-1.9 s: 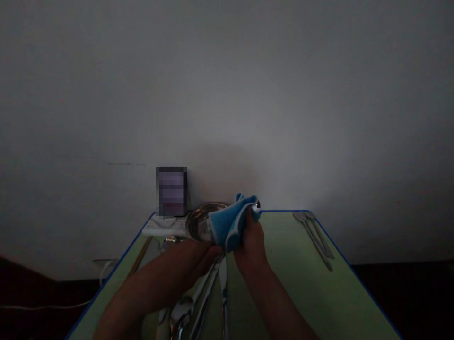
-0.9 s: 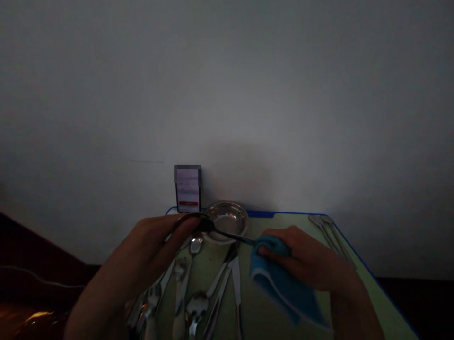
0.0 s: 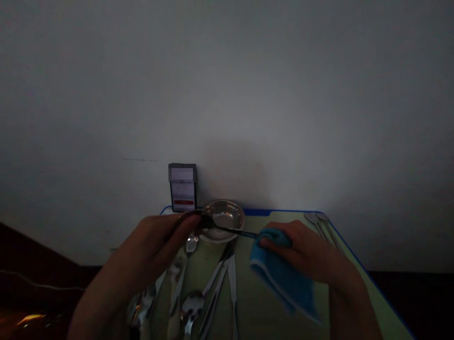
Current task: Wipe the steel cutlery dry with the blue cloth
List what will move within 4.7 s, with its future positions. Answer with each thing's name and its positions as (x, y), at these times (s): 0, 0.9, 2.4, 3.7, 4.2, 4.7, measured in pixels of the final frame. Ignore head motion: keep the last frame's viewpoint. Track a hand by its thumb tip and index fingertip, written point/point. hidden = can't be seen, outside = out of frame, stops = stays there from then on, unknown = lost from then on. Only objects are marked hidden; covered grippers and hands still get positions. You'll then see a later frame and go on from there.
blue cloth: (280, 270) (277, 272) (286, 278) (287, 281) (286, 279) (285, 285)
all-steel spoon: (228, 229) (223, 224) (242, 245) (245, 246) (245, 242) (243, 247)
right hand: (254, 242)/(264, 254) (257, 242)/(261, 251) (261, 250)/(262, 252) (256, 259)/(258, 258) (260, 253)/(260, 254) (264, 257)/(257, 254)

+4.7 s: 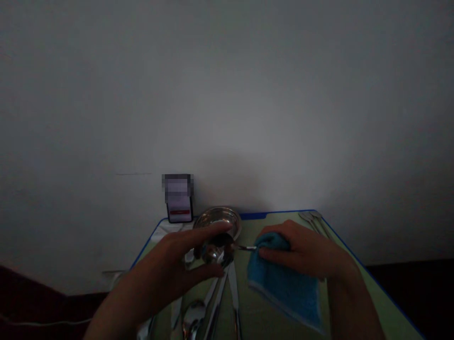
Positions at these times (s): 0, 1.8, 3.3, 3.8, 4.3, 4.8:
blue cloth: (281, 280) (251, 225) (268, 241) (265, 242) stops
all-steel spoon: (239, 248) (242, 242) (255, 268) (253, 272) (253, 275) (253, 276)
short white-handled fork: (176, 307) (176, 307) (176, 307) (176, 307) (191, 307) (195, 299)
short white-handled spoon: (146, 334) (146, 334) (146, 334) outside (178, 332) (178, 316)
large white-handled round spoon: (193, 321) (193, 321) (193, 321) (193, 321) (193, 321) outside
right hand: (260, 255)/(254, 253) (265, 214)/(258, 215) (270, 235)/(270, 229) stops

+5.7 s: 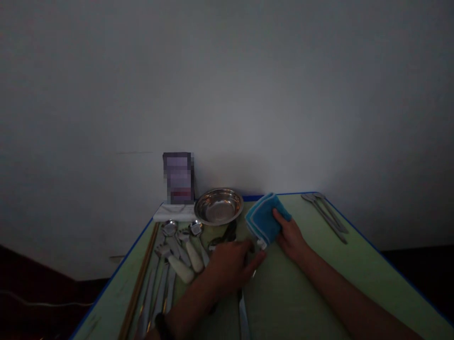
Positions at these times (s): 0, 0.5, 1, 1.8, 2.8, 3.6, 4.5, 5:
blue cloth: (267, 218) (266, 213) (262, 222) (262, 225) (265, 227) stops
all-steel spoon: (260, 245) (253, 235) (249, 237) (251, 238) stops
left hand: (261, 254)/(253, 257) (254, 244)/(256, 245) (252, 241)/(255, 240) (251, 242)/(254, 245) stops
right hand: (272, 208)/(267, 208) (276, 204)/(268, 204) (268, 221)/(267, 211) (264, 217)/(264, 211) (267, 218)/(265, 214) (267, 212)/(268, 209) stops

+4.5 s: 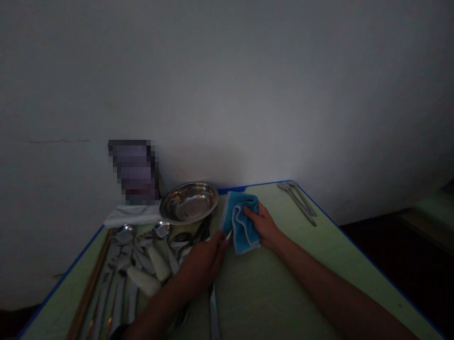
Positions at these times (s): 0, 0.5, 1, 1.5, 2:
right hand: (243, 207)/(242, 204) (244, 206)/(240, 209) (249, 199)/(241, 208) (242, 211)/(242, 209) (251, 197)/(242, 204)

